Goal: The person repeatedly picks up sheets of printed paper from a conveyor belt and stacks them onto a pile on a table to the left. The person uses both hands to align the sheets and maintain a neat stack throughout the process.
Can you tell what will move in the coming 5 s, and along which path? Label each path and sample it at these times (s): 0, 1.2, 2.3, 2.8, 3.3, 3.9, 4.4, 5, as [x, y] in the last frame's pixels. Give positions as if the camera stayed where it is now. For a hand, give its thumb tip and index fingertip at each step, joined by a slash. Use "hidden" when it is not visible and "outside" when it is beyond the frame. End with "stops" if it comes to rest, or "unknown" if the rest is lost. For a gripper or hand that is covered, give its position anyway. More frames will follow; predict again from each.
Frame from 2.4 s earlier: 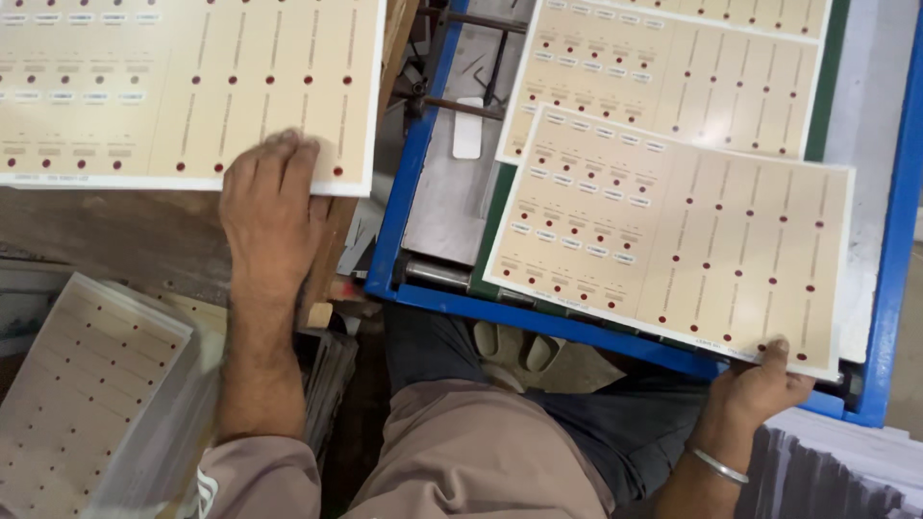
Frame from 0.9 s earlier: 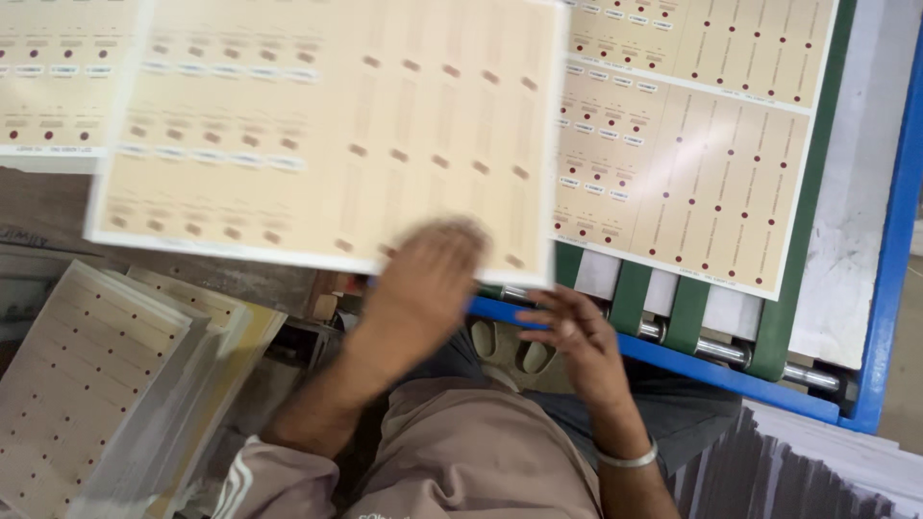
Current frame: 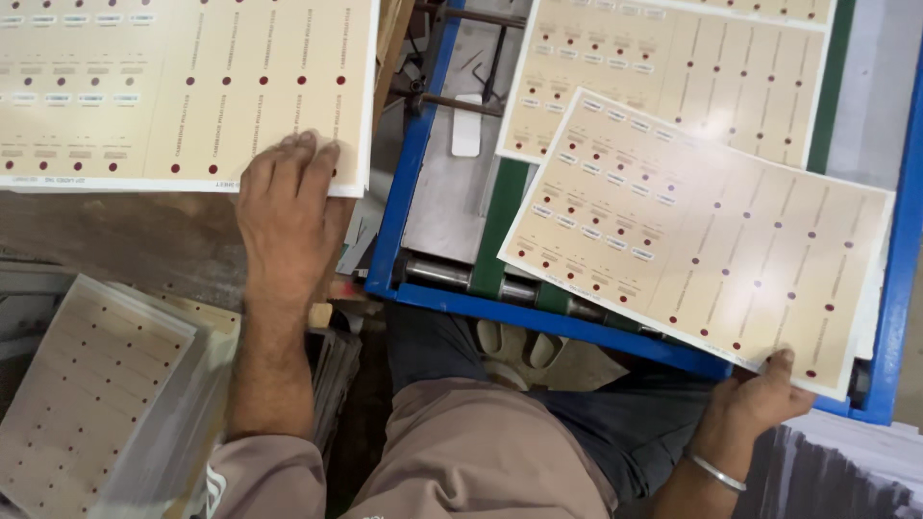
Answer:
beige printed sheet: [699, 242] [672, 65] [672, 65] [672, 65] [672, 65] [672, 65] [672, 65] hidden
beige printed sheet: [170, 84] [178, 81] [634, 225] [644, 251] [640, 203] outside stops
beige printed sheet: hidden hidden [159, 75] [174, 82] [155, 83] [225, 90] [458, 161] [649, 228]
beige printed sheet: hidden hidden hidden hidden hidden [8, 65] [8, 65] [176, 81]
left hand: [340, 183]/[329, 145] [315, 186]/[299, 144] [338, 186]/[316, 125] [318, 179]/[319, 155] [323, 179]/[319, 158] [357, 223]/[373, 191] [466, 302]/[464, 242] [315, 177]/[311, 154]
right hand: [785, 351]/[796, 343] [657, 322]/[644, 308] [748, 326]/[755, 322] [744, 363]/[756, 349] [746, 302]/[747, 290] [628, 303]/[613, 285] [635, 288]/[634, 279] [765, 349]/[786, 333]

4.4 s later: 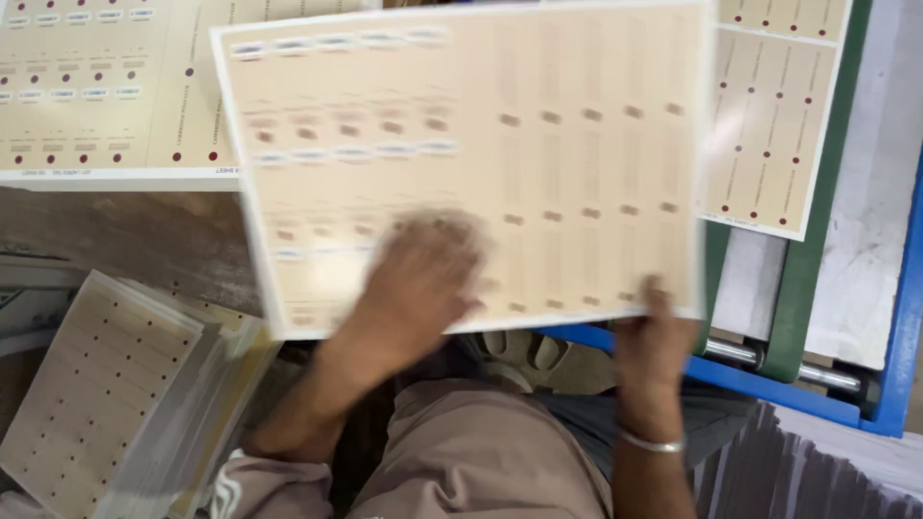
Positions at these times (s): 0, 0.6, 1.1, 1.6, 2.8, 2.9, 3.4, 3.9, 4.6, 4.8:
beige printed sheet: [469, 170] [659, 228] [654, 183] [658, 109] outside stops
beige printed sheet: [123, 84] [185, 87] [181, 77] [189, 64] [204, 51] [217, 55] [579, 139] [659, 158] outside outside
beige printed sheet: hidden hidden hidden hidden hidden hidden [185, 69] [175, 86] [168, 87] [212, 99]
left hand: [474, 302]/[471, 243] [323, 179]/[319, 156] [313, 173]/[316, 157] [322, 184]/[316, 151] [318, 185]/[316, 152] [317, 182]/[322, 152] [447, 247]/[426, 193] [333, 199]/[330, 168] [304, 209]/[299, 157] [363, 240]/[373, 185]
right hand: [643, 287]/[642, 278] [776, 348]/[798, 331] [783, 306]/[806, 309] [778, 234]/[785, 219] [644, 245]/[630, 238] [613, 248]/[597, 236] [728, 247]/[741, 241] [783, 265]/[794, 262] [635, 252]/[622, 243] [555, 271]/[540, 249]

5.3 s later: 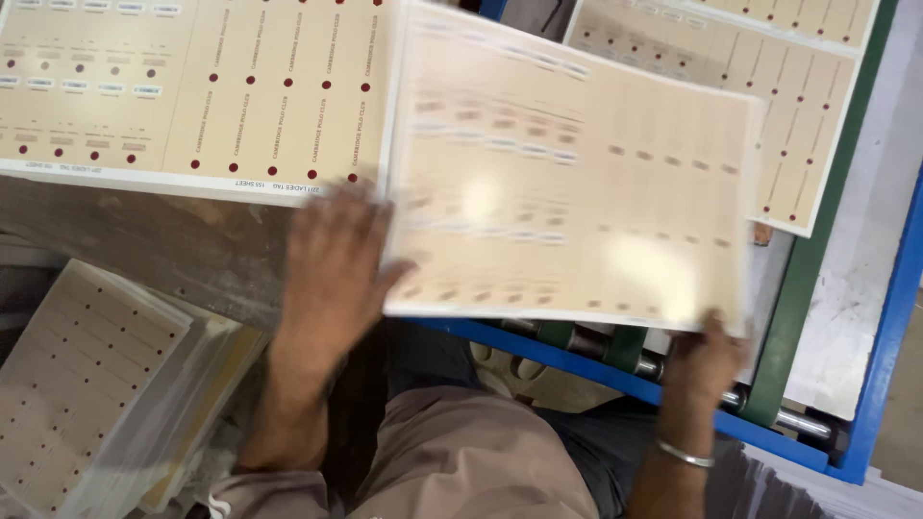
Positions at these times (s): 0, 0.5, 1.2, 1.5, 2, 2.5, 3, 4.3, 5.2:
beige printed sheet: [574, 173] [657, 235] [657, 224] [711, 238] [711, 238] [711, 238] [711, 238] [711, 238] hidden
beige printed sheet: [180, 87] [184, 86] [144, 112] [160, 137] [345, 248] [696, 290] [695, 268] [830, 75] [830, 75]
beige printed sheet: hidden hidden hidden hidden [137, 74] [189, 79] [216, 83] [394, 188] [713, 243]
beige printed sheet: hidden hidden hidden hidden hidden hidden hidden [142, 32] [210, 78]
left hand: [416, 264]/[388, 202] [347, 201]/[333, 178] [356, 232]/[315, 187] [336, 231]/[315, 206] [477, 343]/[487, 302] [380, 218]/[351, 157] [348, 198]/[340, 174] [465, 299]/[477, 260] [318, 198]/[320, 176]
right hand: [714, 308]/[721, 299] [770, 357]/[793, 350] [751, 319]/[745, 309] [708, 347]/[713, 337] [532, 366]/[526, 322] [788, 391]/[803, 383] [782, 360]/[788, 356] [564, 334]/[557, 301] [790, 341]/[808, 340]

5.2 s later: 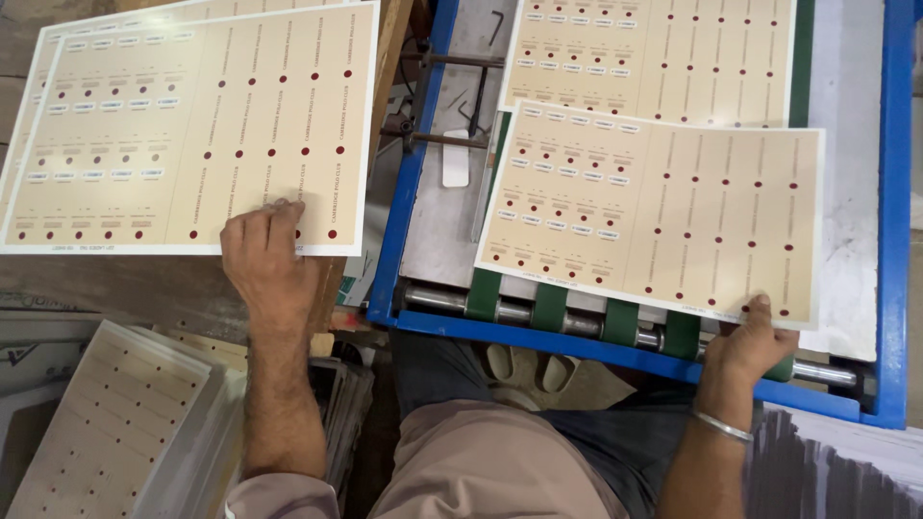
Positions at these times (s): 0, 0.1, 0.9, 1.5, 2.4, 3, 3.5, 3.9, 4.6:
beige printed sheet: [652, 213] [643, 210] [611, 62] [611, 62] [611, 62] [611, 62] [611, 62] hidden hidden
beige printed sheet: [195, 133] [194, 133] [213, 155] [605, 195] [620, 209] [596, 77] stops
beige printed sheet: hidden hidden [33, 134] [33, 134] [179, 140] [297, 175] [536, 214] [632, 249] [618, 209]
beige printed sheet: hidden hidden hidden hidden hidden [80, 128] [80, 128] [177, 137] [180, 137]
left hand: [298, 225]/[296, 205] [300, 225]/[297, 205] [322, 254]/[328, 219] [343, 236]/[317, 192] [322, 224]/[299, 203] [416, 285]/[430, 250] [363, 252]/[331, 200] [300, 230]/[297, 206] [315, 237]/[301, 206]
right hand: [759, 299]/[776, 296] [755, 292]/[773, 289] [583, 294]/[570, 274] [724, 284]/[743, 271] [715, 293]/[706, 286] [538, 323]/[527, 288] [695, 291]/[707, 279] [755, 337]/[767, 329] [722, 297]/[718, 284]

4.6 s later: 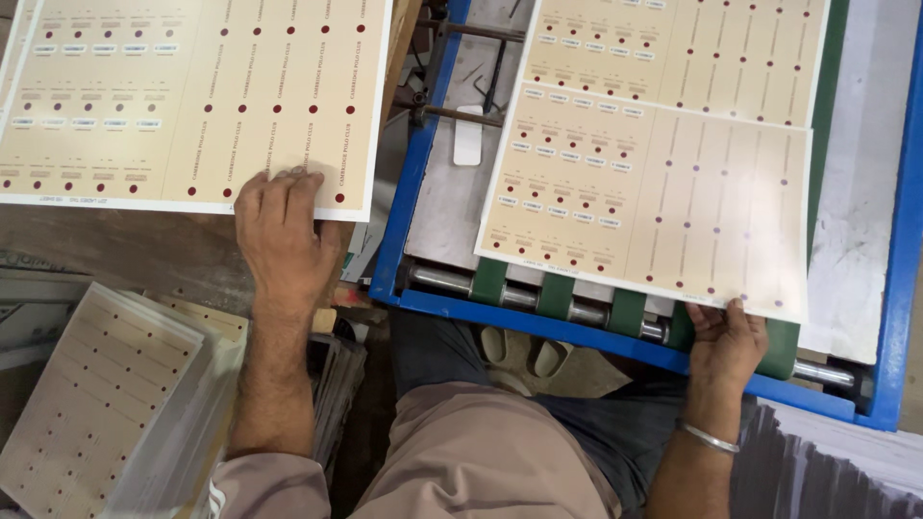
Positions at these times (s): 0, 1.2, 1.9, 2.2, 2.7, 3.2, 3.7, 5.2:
beige printed sheet: [646, 199] [665, 55] [665, 55] [665, 55] [665, 55] [665, 55] [665, 55] hidden
beige printed sheet: [190, 94] [628, 199] [647, 243] [631, 208] outside stops
beige printed sheet: hidden [175, 84] [183, 86] [167, 98] [161, 92] [358, 176] [467, 181] [658, 196]
beige printed sheet: hidden hidden hidden hidden hidden [120, 84] [120, 84] [177, 65]
left hand: [327, 210]/[315, 177] [375, 229]/[364, 184] [339, 190]/[328, 169] [339, 200]/[327, 179] [317, 191]/[309, 167] [494, 313]/[501, 289] [463, 303]/[454, 265] [333, 203]/[331, 179]
right hand: [739, 295]/[736, 282] [731, 300]/[746, 292] [735, 340]/[745, 327] [717, 300]/[723, 291] [683, 307]/[670, 297] [540, 327]/[526, 293] [659, 287]/[655, 283] [784, 308]/[783, 298]

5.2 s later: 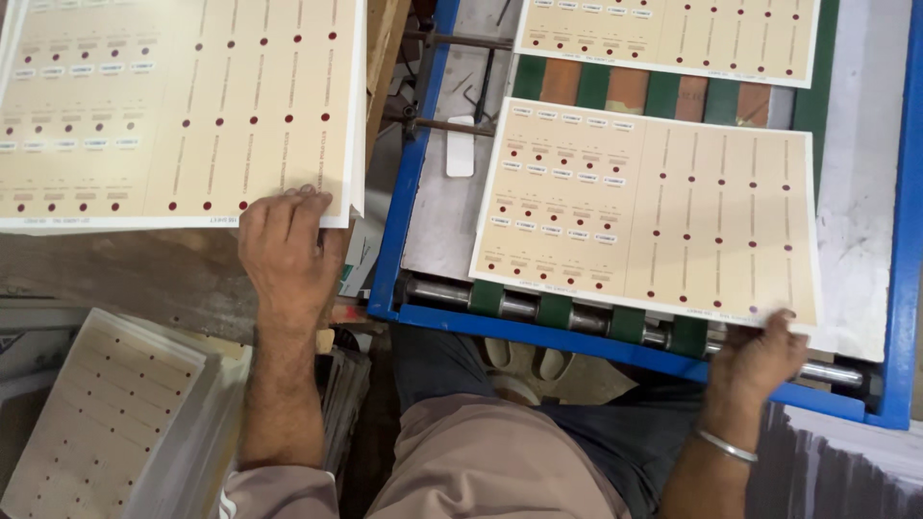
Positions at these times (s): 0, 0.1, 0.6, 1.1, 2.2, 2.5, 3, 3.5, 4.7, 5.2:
beige printed sheet: [645, 213] [644, 197] [647, 89] outside outside outside outside hidden hidden hidden
beige printed sheet: [166, 104] [162, 96] [178, 74] [190, 71] [660, 210] [646, 168] [652, 89] outside stops
beige printed sheet: hidden hidden hidden hidden [174, 91] [187, 92] [184, 98] [206, 100] [651, 212] [653, 117]
beige printed sheet: hidden hidden hidden hidden hidden hidden hidden hidden [212, 78] [197, 94]
left hand: [328, 220]/[326, 197] [329, 221]/[324, 197] [333, 216]/[299, 178] [313, 231]/[302, 188] [321, 209]/[306, 171] [324, 209]/[308, 183] [324, 210]/[307, 179] [314, 215]/[312, 186] [336, 193]/[310, 158] [318, 211]/[312, 162]
right hand: [784, 310]/[783, 300] [756, 295]/[756, 280] [714, 198]/[703, 185] [679, 197]/[664, 194] [768, 317]/[779, 314] [757, 270]/[769, 261] [737, 187]/[732, 172] [591, 244]/[578, 230] [767, 291]/[788, 290] [766, 186]/[770, 172]

